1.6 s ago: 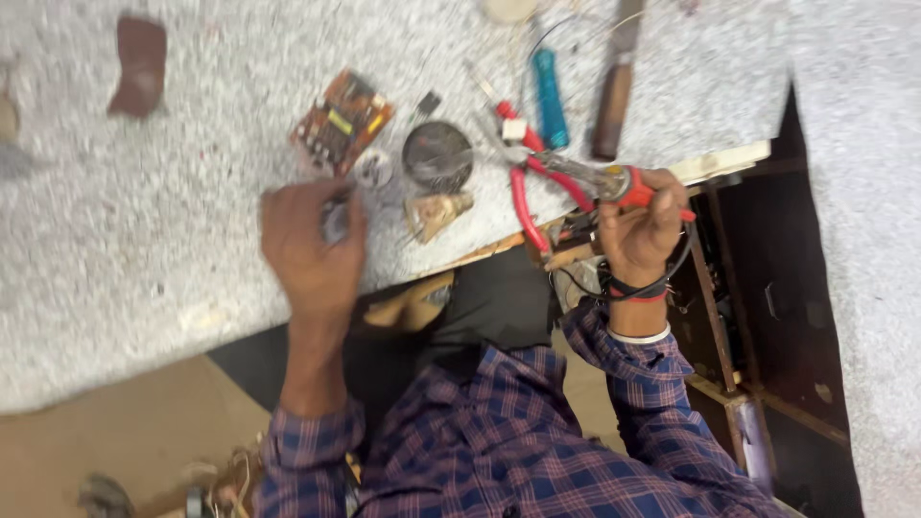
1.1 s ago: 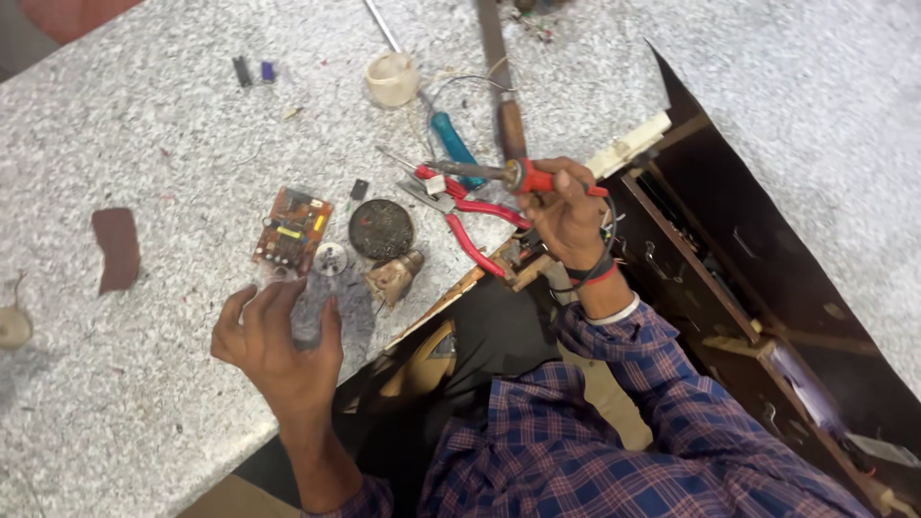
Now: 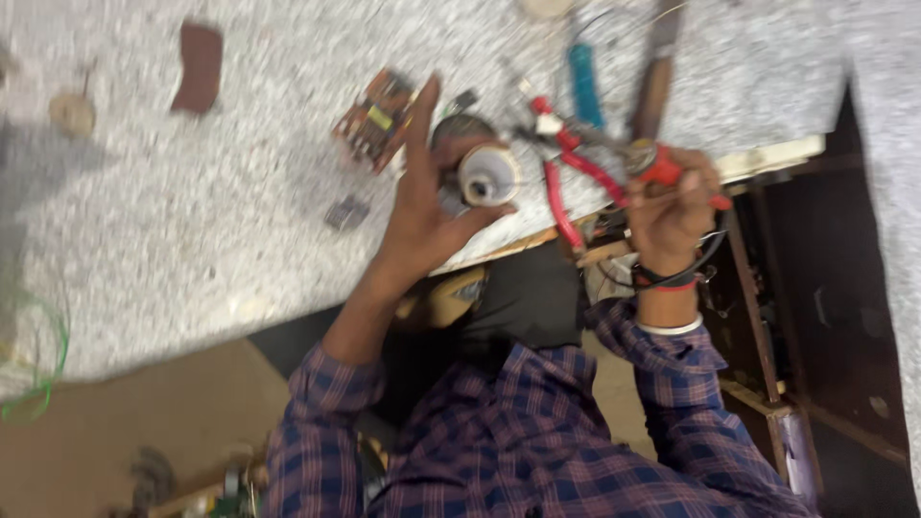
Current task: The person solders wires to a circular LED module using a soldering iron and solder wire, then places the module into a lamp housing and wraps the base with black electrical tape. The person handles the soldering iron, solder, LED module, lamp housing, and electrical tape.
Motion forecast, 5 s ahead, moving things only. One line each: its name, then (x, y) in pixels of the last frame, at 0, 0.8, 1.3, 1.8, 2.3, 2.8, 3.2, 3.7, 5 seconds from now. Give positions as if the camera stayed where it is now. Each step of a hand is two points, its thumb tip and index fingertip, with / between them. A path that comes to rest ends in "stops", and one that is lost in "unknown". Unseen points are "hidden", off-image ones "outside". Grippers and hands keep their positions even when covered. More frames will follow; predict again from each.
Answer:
red-handled soldering iron: (646, 160) (608, 183) (589, 177) (594, 180) (587, 178) (590, 177) (587, 179) (596, 175) (597, 176)
cream cone-shaped lamp housing: (488, 177) (458, 178) (442, 164) (442, 169) (439, 168) (437, 163) (442, 162) (446, 161) (465, 174)
left hand: (513, 210)/(433, 87) (493, 194)/(443, 147) (484, 174)/(452, 142) (489, 177)/(465, 153) (486, 175)/(461, 150) (483, 171)/(462, 145) (488, 172)/(463, 147) (492, 175)/(460, 147) (479, 179)/(463, 159)
right hand: (700, 179)/(677, 157) (659, 194)/(643, 175) (639, 193)/(627, 170) (643, 194)/(634, 173) (635, 193)/(619, 172) (637, 191)/(629, 167) (634, 195)/(617, 174) (644, 192)/(633, 168) (645, 194)/(631, 170)

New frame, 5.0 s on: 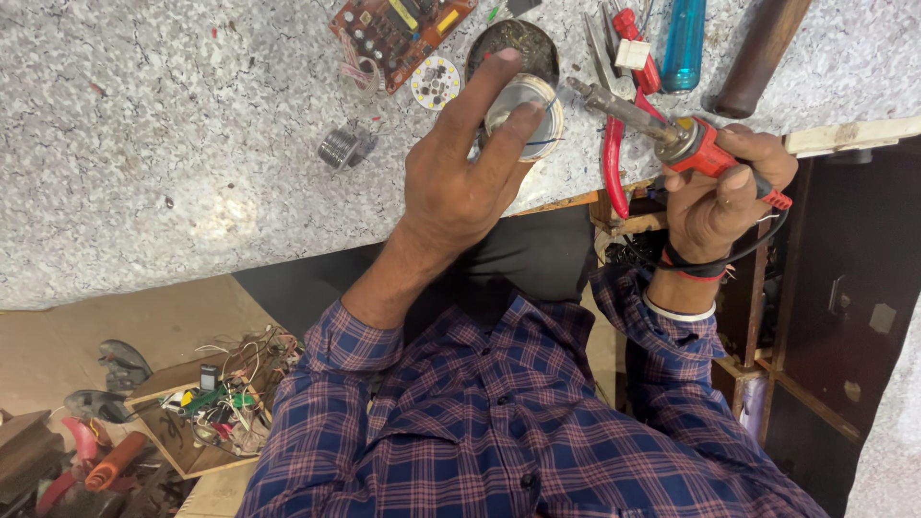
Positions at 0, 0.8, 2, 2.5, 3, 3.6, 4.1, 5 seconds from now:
red-handled soldering iron: (686, 144) (688, 143) (650, 151) (652, 151) (888, 63) outside hidden hidden
cream cone-shaped lamp housing: (524, 119) (504, 116) (491, 110) (492, 110) (489, 109) (491, 106) (455, 123) (364, 204)
left hand: (544, 132)/(533, 107) (536, 130)/(514, 92) (528, 119)/(503, 89) (529, 118)/(506, 88) (526, 120)/(505, 89) (525, 128)/(454, 42) (490, 127)/(389, 52) (405, 191)/(274, 184)
right hand: (745, 180)/(734, 143) (734, 185)/(740, 142) (660, 188)/(689, 175) (658, 187)/(688, 175) (889, 126)/(906, 80) outside unknown

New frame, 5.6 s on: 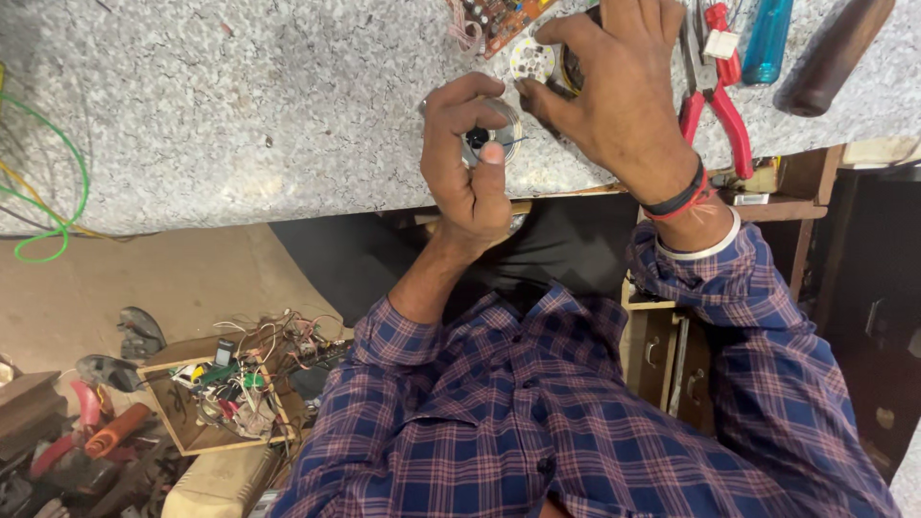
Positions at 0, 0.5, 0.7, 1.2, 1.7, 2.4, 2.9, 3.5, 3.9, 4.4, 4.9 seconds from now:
cream cone-shaped lamp housing: (489, 132) (520, 108) (527, 97) (533, 98) (530, 92) (532, 100) (537, 105) stops
white circular LED module: (531, 60) (587, 57) (619, 69) (576, 86) (578, 73) (581, 91) (579, 98) (582, 98) (582, 103) stops
left hand: (497, 142)/(497, 118) (509, 115)/(530, 96) (522, 101)/(534, 94) (541, 100)/(542, 103) (540, 97)/(541, 98) (551, 111)/(535, 112) (558, 118)/(540, 116) (560, 124)/(547, 116) (560, 126)/(548, 115) (561, 126)/(548, 118) (562, 114)/(556, 106)
right hand: (534, 91)/(552, 45) (583, 87)/(613, 41) (598, 93)/(632, 35) (570, 123)/(586, 50) (589, 100)/(591, 27) (589, 120)/(588, 68) (584, 117)/(584, 69) (585, 126)/(587, 68) (584, 131)/(587, 79) (584, 143)/(583, 84) (574, 142)/(578, 85)

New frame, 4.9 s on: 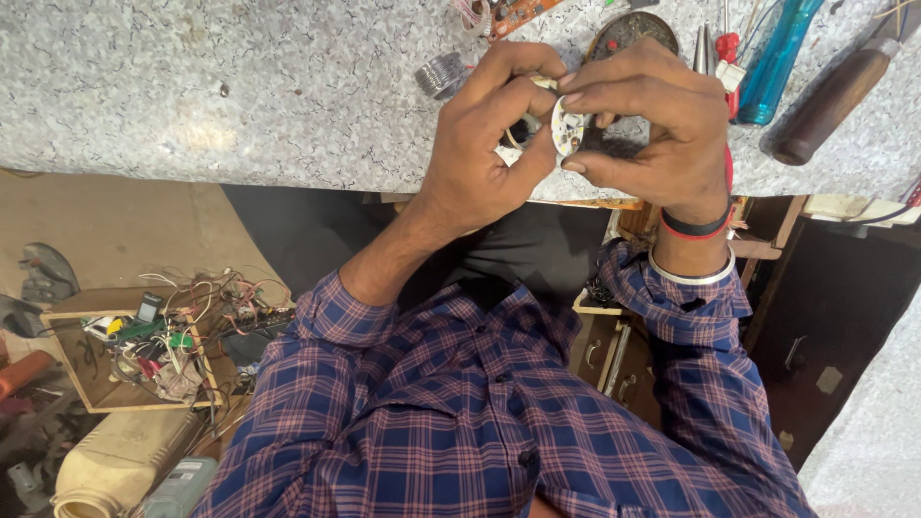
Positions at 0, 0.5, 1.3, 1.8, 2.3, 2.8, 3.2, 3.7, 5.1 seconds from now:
cream cone-shaped lamp housing: (527, 118) (529, 121) (528, 125) (521, 114) (533, 118) (532, 121) (531, 117) (534, 119) (552, 95)
white circular LED module: (568, 125) (574, 126) (565, 117) (567, 105) (578, 117) (577, 118) (575, 121) (581, 131) (595, 124)
left hand: (550, 129)/(546, 120) (553, 132)/(551, 120) (563, 140)/(552, 109) (556, 134)/(552, 103) (567, 143)/(557, 111) (569, 144)/(561, 114) (561, 136)/(563, 114) (557, 139)/(557, 124) (581, 149)/(567, 111)
right hand: (559, 161)/(572, 103) (583, 133)/(595, 108) (572, 123)/(597, 109) (608, 105)/(620, 89) (580, 127)/(589, 107) (577, 125)/(587, 107) (574, 129)/(593, 109) (579, 133)/(599, 92) (605, 113)/(612, 100)

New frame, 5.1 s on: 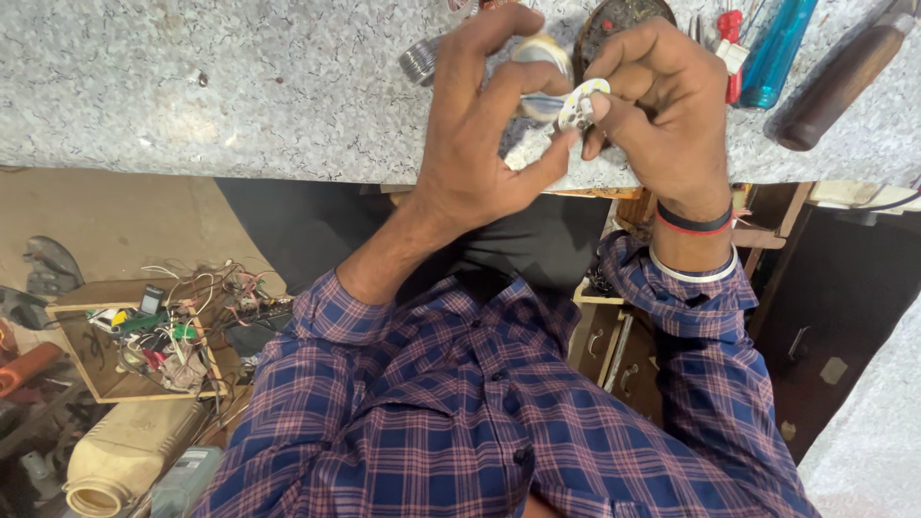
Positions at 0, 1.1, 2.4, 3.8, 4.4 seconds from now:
cream cone-shaped lamp housing: (537, 76) (534, 73) (550, 62) (531, 90) (528, 97)
white circular LED module: (583, 107) (587, 90) (599, 97) (583, 95) (576, 103)
left hand: (568, 133)/(552, 93) (576, 81)/(560, 83) (589, 96)/(573, 84) (574, 105)/(558, 99) (563, 111)/(547, 107)
right hand: (593, 95)/(601, 81) (605, 80)/(594, 60) (619, 90)/(606, 70) (579, 131)/(595, 65) (571, 141)/(589, 69)

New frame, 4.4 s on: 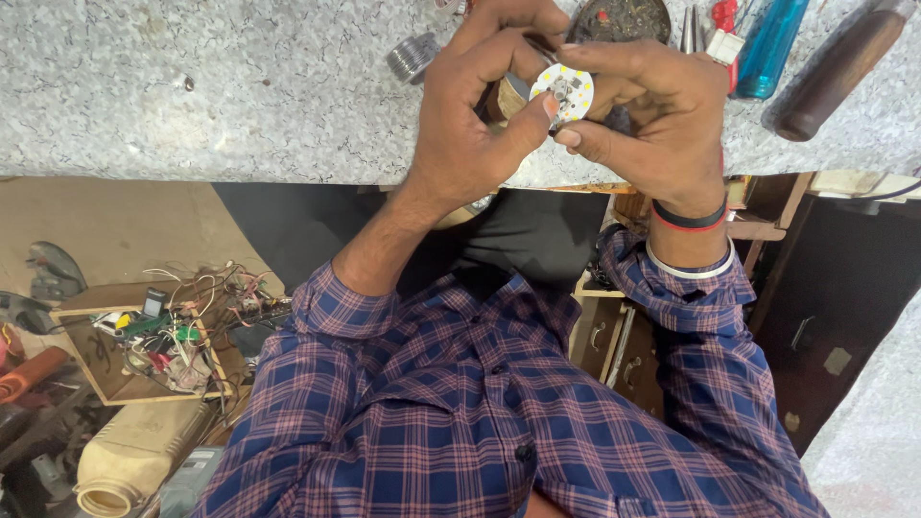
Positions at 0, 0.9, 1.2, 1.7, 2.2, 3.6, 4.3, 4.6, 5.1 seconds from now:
cream cone-shaped lamp housing: (512, 89) (526, 93) (532, 91) (527, 96) (520, 98) (528, 104) (521, 91) stops
white circular LED module: (561, 94) (571, 112) (575, 110) (568, 114) (554, 110) (568, 118) (565, 109) stops
left hand: (548, 102)/(532, 99) (572, 120)/(551, 114) (573, 120)/(555, 111) (571, 120)/(541, 111) (552, 114)/(533, 107) (567, 125)/(542, 116) (568, 112)/(554, 104) (566, 112)/(555, 103) (553, 106)/(544, 97)
right hand: (558, 132)/(573, 59) (581, 103)/(585, 92) (582, 105)/(589, 94) (578, 104)/(582, 92) (573, 122)/(578, 77) (576, 117)/(596, 92) (580, 109)/(595, 83) (598, 108)/(599, 82) (858, 41)/(824, 32)

